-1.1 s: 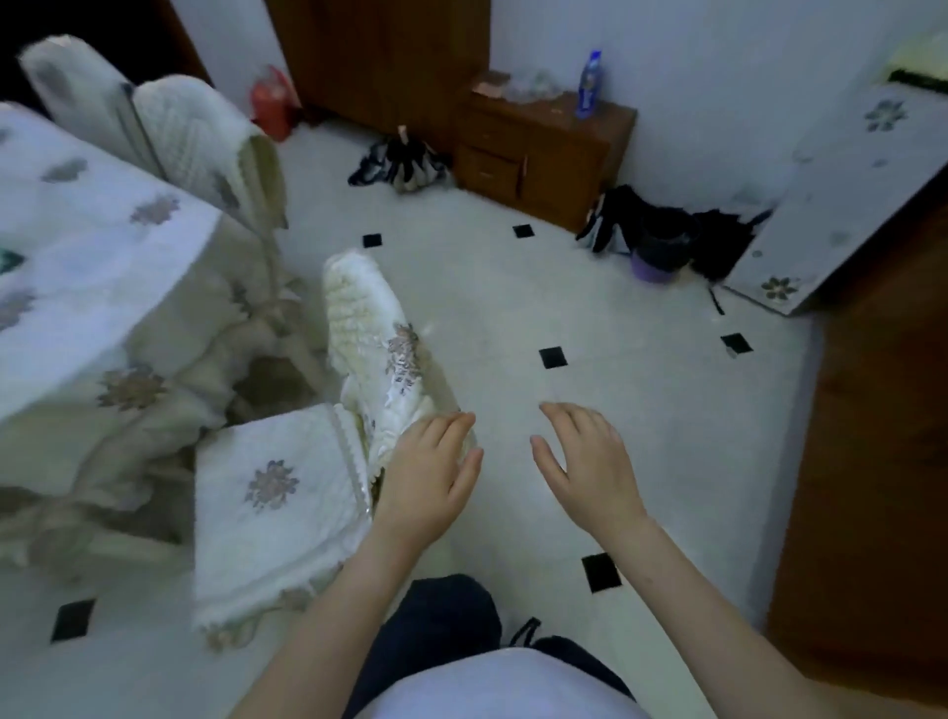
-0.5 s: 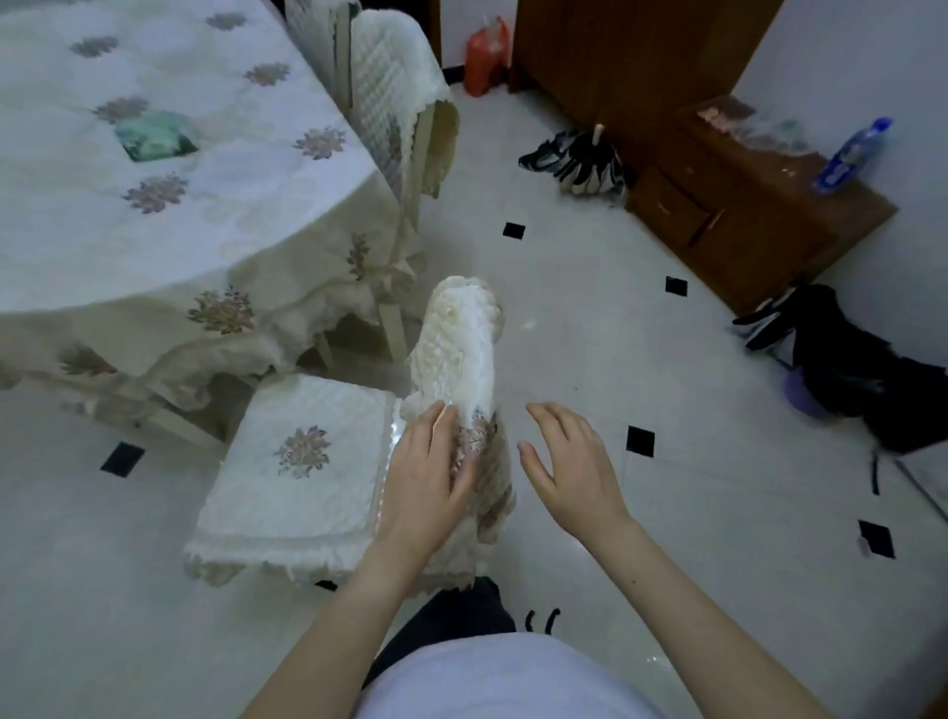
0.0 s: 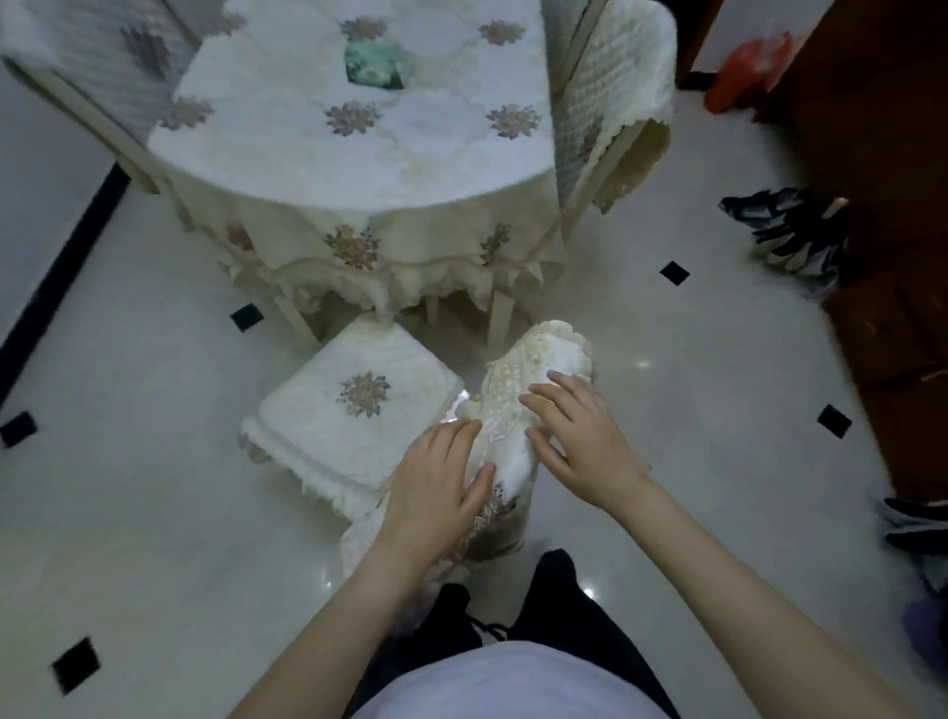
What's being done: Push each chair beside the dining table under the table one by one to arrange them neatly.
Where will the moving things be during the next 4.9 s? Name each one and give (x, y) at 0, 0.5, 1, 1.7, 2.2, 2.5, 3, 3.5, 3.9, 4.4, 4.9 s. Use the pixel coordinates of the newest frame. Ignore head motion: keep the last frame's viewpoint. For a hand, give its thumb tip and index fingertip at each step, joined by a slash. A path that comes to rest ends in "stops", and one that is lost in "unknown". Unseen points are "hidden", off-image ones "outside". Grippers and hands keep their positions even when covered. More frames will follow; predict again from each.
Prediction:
dining chair with cream quilted cover: (452, 430) (427, 442) (427, 437) (438, 448) (423, 464) (414, 470) (416, 477) (409, 473) (400, 458) (387, 444) (380, 431)
left hand: (486, 461)/(476, 427) (507, 494)/(469, 481) (517, 503)/(470, 504) (458, 584)/(418, 559) (366, 645)/(336, 602) (345, 650)/(312, 606) (288, 637)/(289, 621) (227, 621)/(234, 604) (210, 567)/(213, 557) (213, 493)/(212, 496) (211, 451)/(212, 456)
right hand: (531, 428)/(525, 402) (541, 442)/(520, 409) (542, 458)/(526, 421) (505, 534)/(509, 489) (427, 604)/(453, 546) (407, 615)/(437, 557) (384, 617)/(403, 574) (324, 606)/(354, 574) (294, 561)/(323, 534) (294, 491)/(316, 481) (287, 451)/(310, 447)

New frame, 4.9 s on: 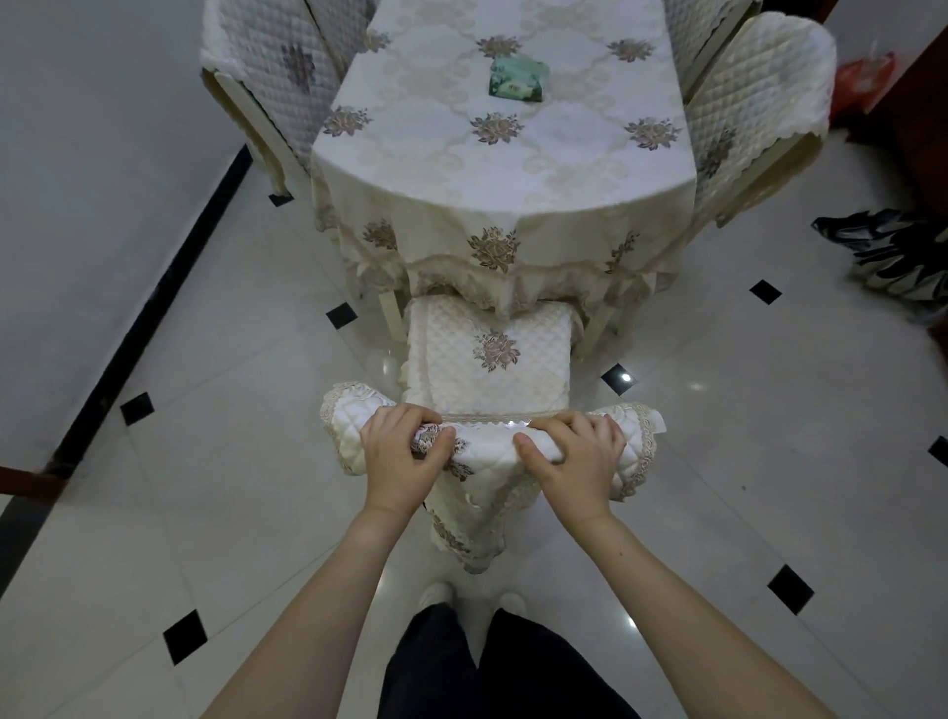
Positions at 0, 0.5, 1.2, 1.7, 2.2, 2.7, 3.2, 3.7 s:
dining chair with cream quilted cover: (489, 430) (469, 399) (456, 374) (461, 361) (458, 349) (455, 333) (453, 327) (449, 336)
left hand: (448, 425)/(442, 431) (433, 391)/(427, 398) (424, 361)/(417, 369) (426, 344)/(421, 352) (424, 329)/(418, 338) (422, 310)/(416, 320) (423, 304)/(416, 313) (414, 323)/(411, 304)
right hand: (519, 430)/(527, 429) (506, 402)/(524, 406) (497, 373)/(514, 380) (498, 356)/(514, 366) (494, 341)/(510, 353) (490, 322)/(506, 337) (491, 316)/(505, 331) (491, 330)/(506, 326)

